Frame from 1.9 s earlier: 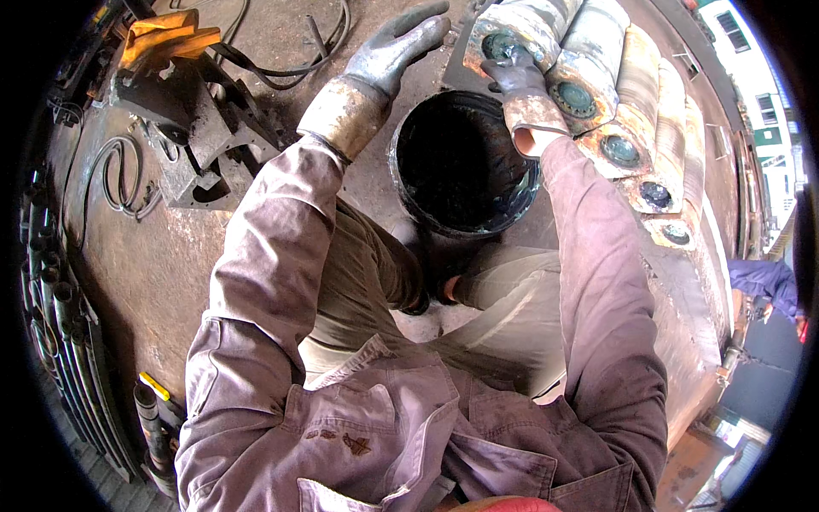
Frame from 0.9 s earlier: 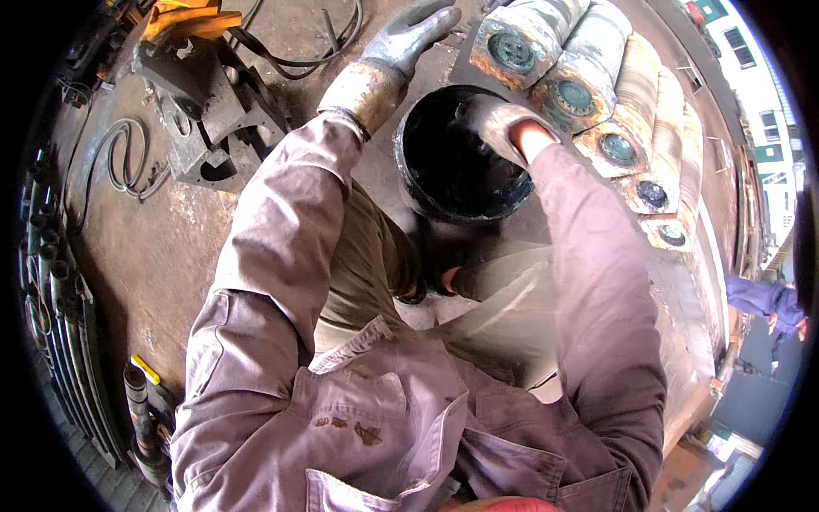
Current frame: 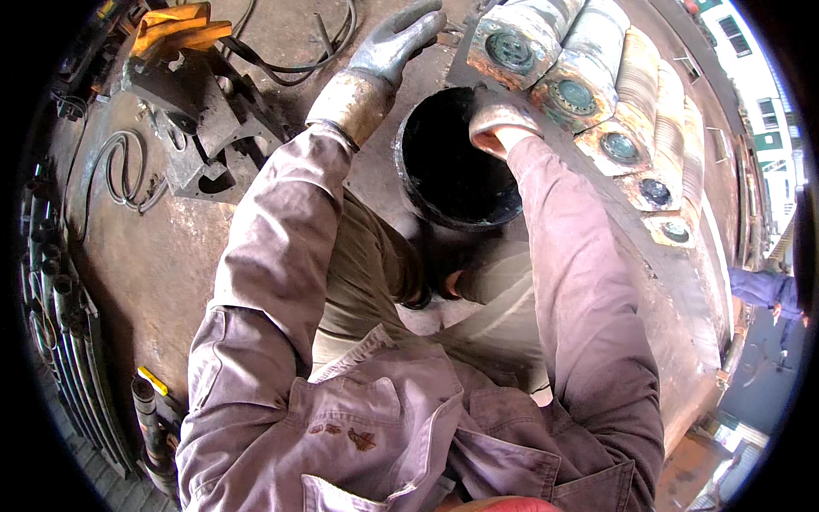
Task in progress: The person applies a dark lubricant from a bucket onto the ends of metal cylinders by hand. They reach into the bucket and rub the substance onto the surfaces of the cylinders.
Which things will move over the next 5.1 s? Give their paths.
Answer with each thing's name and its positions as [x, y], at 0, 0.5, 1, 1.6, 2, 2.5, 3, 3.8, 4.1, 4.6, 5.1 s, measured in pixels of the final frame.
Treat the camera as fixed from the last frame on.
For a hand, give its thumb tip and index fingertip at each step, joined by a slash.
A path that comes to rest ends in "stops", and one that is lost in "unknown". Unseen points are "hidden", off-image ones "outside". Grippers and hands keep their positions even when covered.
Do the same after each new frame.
black grease bucket: [461, 159] [461, 159] [461, 159] [461, 159] [461, 159] [461, 159] [461, 159] [509, 168] [526, 168] stops
right hand: [483, 99]/[486, 93] [490, 93]/[518, 79] [474, 72]/[493, 67] [505, 84]/[526, 77] [507, 99]/[506, 95] [559, 148]/[563, 125] [560, 145]/[576, 118] [569, 99]/[558, 101] [581, 103]/[568, 105] [570, 110]/[566, 89] [552, 150]/[557, 149]

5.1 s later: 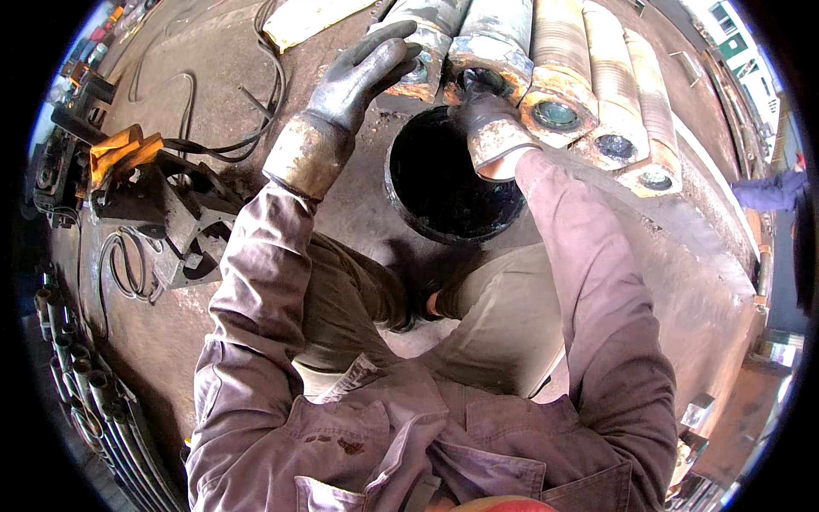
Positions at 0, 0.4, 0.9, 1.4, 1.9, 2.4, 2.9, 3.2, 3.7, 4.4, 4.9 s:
left hand: [396, 44]/[410, 31] [400, 44]/[416, 33] [366, 37]/[383, 30] outside outside/[461, 1] [419, 8]/[434, 6] [371, 6]/[390, 0] [328, 19]/[347, 6] [340, 24]/[360, 11] [350, 23]/[369, 12] [360, 32]/[376, 18]
right hand: [481, 146]/[488, 142] [477, 139]/[483, 124] [499, 133]/[500, 111] [515, 166]/[507, 137] [544, 208]/[524, 194] [542, 139]/[533, 137] [512, 119]/[499, 121] [470, 103]/[455, 97] [470, 110]/[448, 85] [459, 96]/[475, 77] [464, 105]/[478, 79]

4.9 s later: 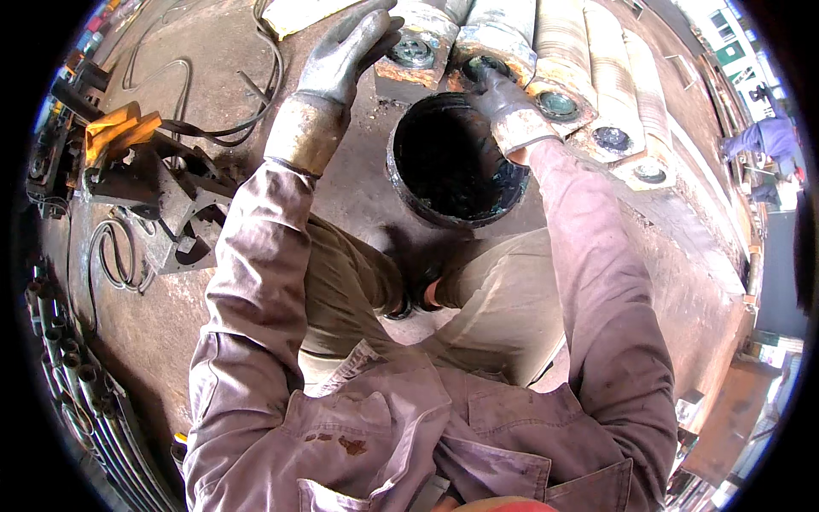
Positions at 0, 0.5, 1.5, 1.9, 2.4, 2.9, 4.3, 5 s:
left hand: [378, 10]/[389, 1] [383, 13]/[392, 4] [375, 4]/outside [354, 1]/outside [373, 6]/[384, 3] [370, 15]/[380, 12] [385, 13]/[391, 4] [384, 11]/outside
right hand: [465, 92]/[478, 69] [471, 120]/[463, 89] [399, 129]/[402, 124] [416, 103]/[420, 89] [484, 91]/[461, 69] [464, 120]/[469, 104] [476, 96]/[458, 86] [468, 103]/[463, 97]

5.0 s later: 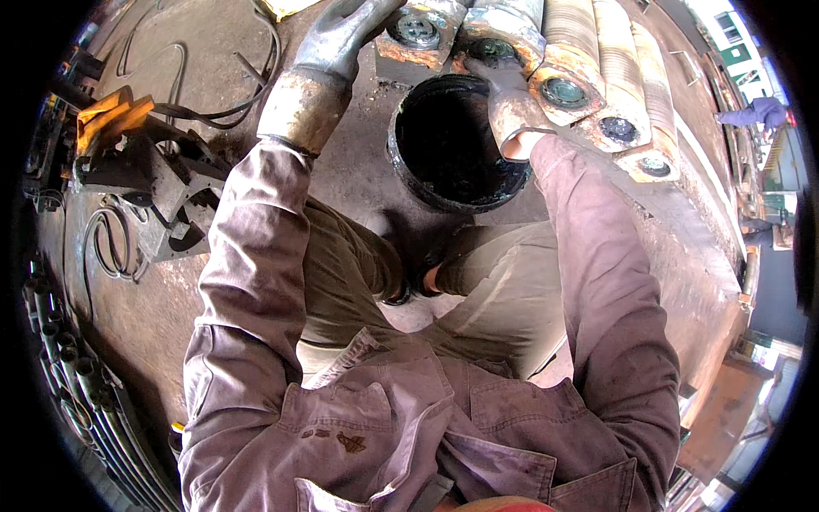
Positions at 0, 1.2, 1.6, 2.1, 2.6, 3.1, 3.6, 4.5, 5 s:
left hand: outside outside outside outside outside outside outside outside [403, 1]/outside
right hand: [475, 86]/[470, 79] [463, 79]/[477, 58] [455, 112]/[460, 100] [476, 79]/[475, 73] [442, 106]/[436, 105] [465, 235]/[464, 226] [458, 150]/[481, 125] [469, 100]/[472, 81] [465, 90]/[490, 69]

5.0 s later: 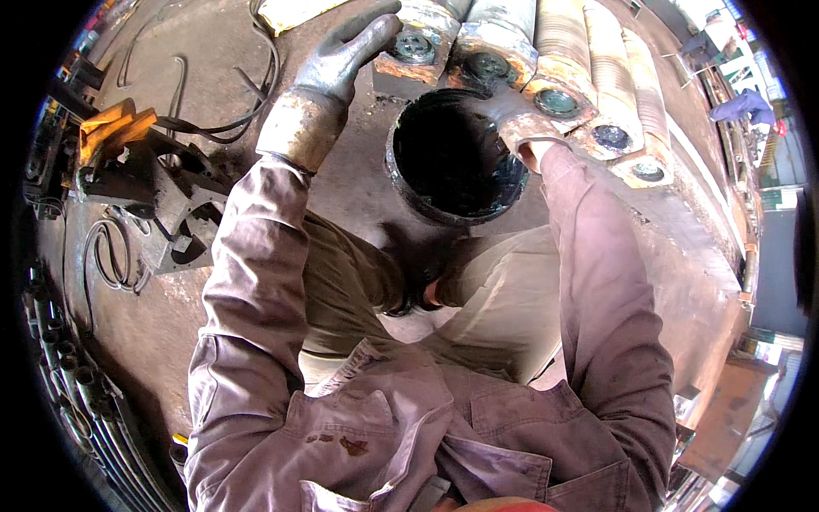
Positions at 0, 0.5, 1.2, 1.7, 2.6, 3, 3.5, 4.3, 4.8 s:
left hand: [400, 19]/[407, 7] [403, 23]/[404, 8] [420, 26]/[423, 10] [426, 20]/[428, 9] [405, 22]/[409, 10] [394, 14]/[401, 4] [457, 16]/[457, 2] [400, 12]/[408, 4] [426, 24]/[429, 12]
right hand: [461, 103]/[485, 82] [494, 142]/[505, 121] [468, 78]/[450, 74] [468, 150]/[468, 140] [422, 155]/[427, 140] [467, 191]/[464, 186] [474, 279]/[479, 245] [485, 103]/[477, 76] [458, 91]/[473, 76]

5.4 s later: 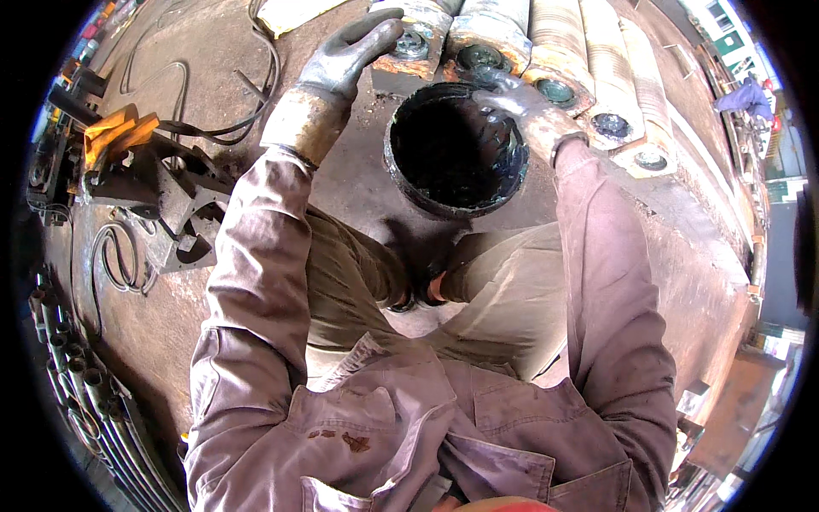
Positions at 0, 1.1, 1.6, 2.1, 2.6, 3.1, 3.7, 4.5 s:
left hand: [401, 23]/[405, 14] [410, 19]/[414, 10] [414, 21]/[419, 12] [416, 24]/[417, 13] [409, 21]/[411, 12] [420, 23]/[421, 13] [397, 28]/[401, 20] [408, 27]/[412, 18]
right hand: [470, 101]/[473, 80] [455, 72]/[462, 81] [471, 70]/[467, 73] [457, 85]/[451, 76] [463, 61]/[459, 64] [463, 64]/[486, 59] [446, 88]/[466, 65] [473, 110]/[485, 97]

